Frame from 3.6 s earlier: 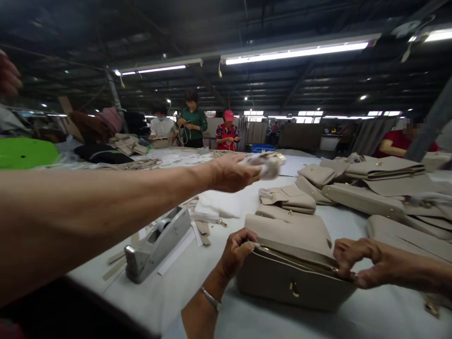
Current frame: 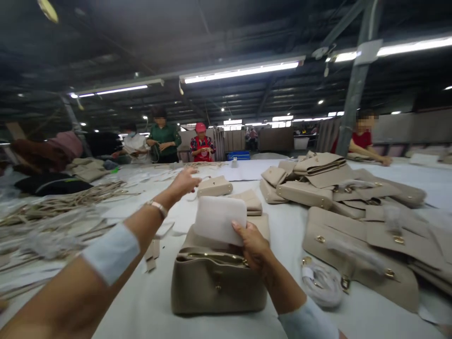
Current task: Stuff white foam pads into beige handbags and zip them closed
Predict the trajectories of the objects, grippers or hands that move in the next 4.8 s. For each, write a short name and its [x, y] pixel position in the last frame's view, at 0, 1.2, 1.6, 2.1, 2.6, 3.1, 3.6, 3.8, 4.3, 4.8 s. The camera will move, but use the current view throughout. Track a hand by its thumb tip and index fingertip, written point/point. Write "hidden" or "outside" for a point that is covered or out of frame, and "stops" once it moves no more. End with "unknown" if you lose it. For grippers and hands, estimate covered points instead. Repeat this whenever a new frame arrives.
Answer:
beige handbag with gold clasp: [219, 273] [219, 273] [219, 273] [219, 273] [219, 273] [221, 270] [221, 271] [222, 271] [225, 284] [219, 281]
white foam pad: [220, 220] [224, 229] [215, 234] [214, 240] [219, 234] [234, 217] [232, 217] [232, 218] [218, 248] [214, 258]
right hand: [232, 220]/[229, 220] [220, 243]/[231, 209] [216, 244]/[219, 228] [213, 245]/[215, 235] [222, 230]/[224, 223] [237, 216]/[241, 213] [238, 215]/[242, 212] [237, 216]/[241, 213] [221, 246]/[225, 234] [222, 255]/[232, 250]

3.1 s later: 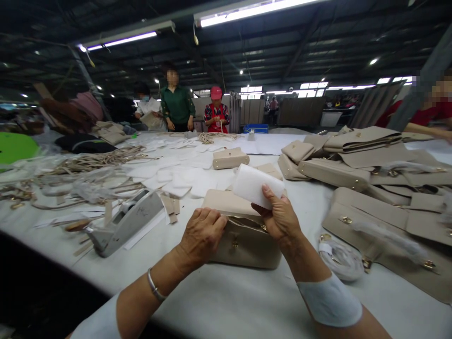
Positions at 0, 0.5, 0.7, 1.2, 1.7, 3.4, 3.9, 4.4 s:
beige handbag with gold clasp: [239, 234] [239, 234] [239, 235] [242, 246] [237, 243] [237, 238] [237, 242] [242, 235]
white foam pad: [258, 186] [256, 187] [255, 188] [242, 215] [235, 223] hidden hidden hidden
left hand: [222, 227]/[225, 220] [220, 231]/[225, 228] [222, 240]/[223, 238] [216, 255]/[231, 247] [210, 257]/[219, 257] [213, 245]/[225, 237] [212, 246]/[225, 240] [219, 258]/[228, 240]
right hand: [263, 185]/[265, 183] [264, 184]/[266, 183] [263, 185]/[266, 183] [246, 213]/[249, 203] [243, 222]/[253, 218] [221, 244]/[233, 245] [237, 252]/[240, 252] [226, 237]/[232, 244]

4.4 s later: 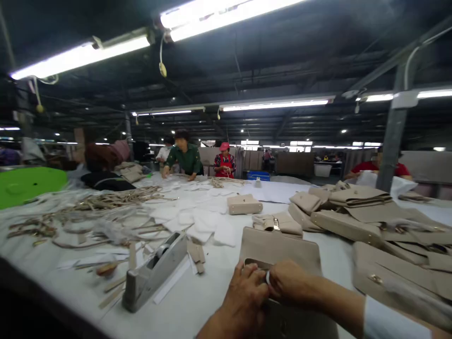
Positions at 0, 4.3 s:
beige handbag with gold clasp: [282, 287] [284, 308]
left hand: [268, 311]/[272, 291] [253, 288]/[253, 293]

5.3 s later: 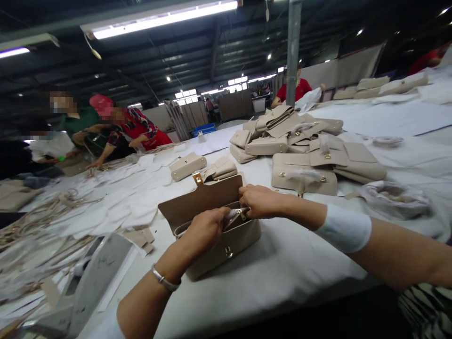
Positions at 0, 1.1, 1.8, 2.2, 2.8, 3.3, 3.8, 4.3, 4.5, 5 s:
beige handbag with gold clasp: [215, 231] [220, 232] [227, 230] [225, 229] [219, 226] [221, 229] [221, 226] [221, 230] [219, 232] [219, 236]
wrapped strap with gold hooks: [233, 218] [242, 221] [243, 220] [239, 217] [230, 219] [233, 221] hidden hidden hidden hidden
left hand: [225, 219]/[231, 218] [232, 234]/[236, 236] [232, 233]/[233, 232] [228, 228]/[231, 227] [211, 223]/[213, 224] [222, 221]/[222, 225] [237, 225]/[241, 216] [241, 207]/[235, 217] [232, 210]/[228, 219] [212, 225]/[206, 232]
right hand: [248, 213]/[246, 212] [245, 224]/[239, 219] [244, 220]/[241, 222] unknown

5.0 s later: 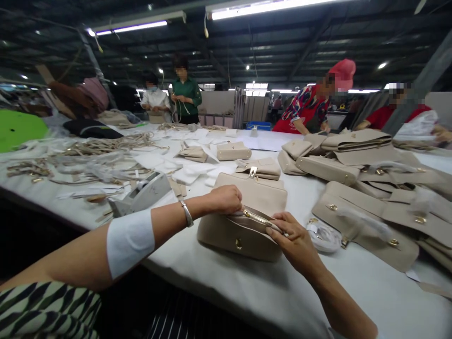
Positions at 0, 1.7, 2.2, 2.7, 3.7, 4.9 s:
left hand: [241, 210]/[235, 212] [222, 213]/[218, 211] [223, 210]/[226, 209] [222, 215]/[220, 212] [216, 232]/[224, 206] [223, 204]/[223, 198]

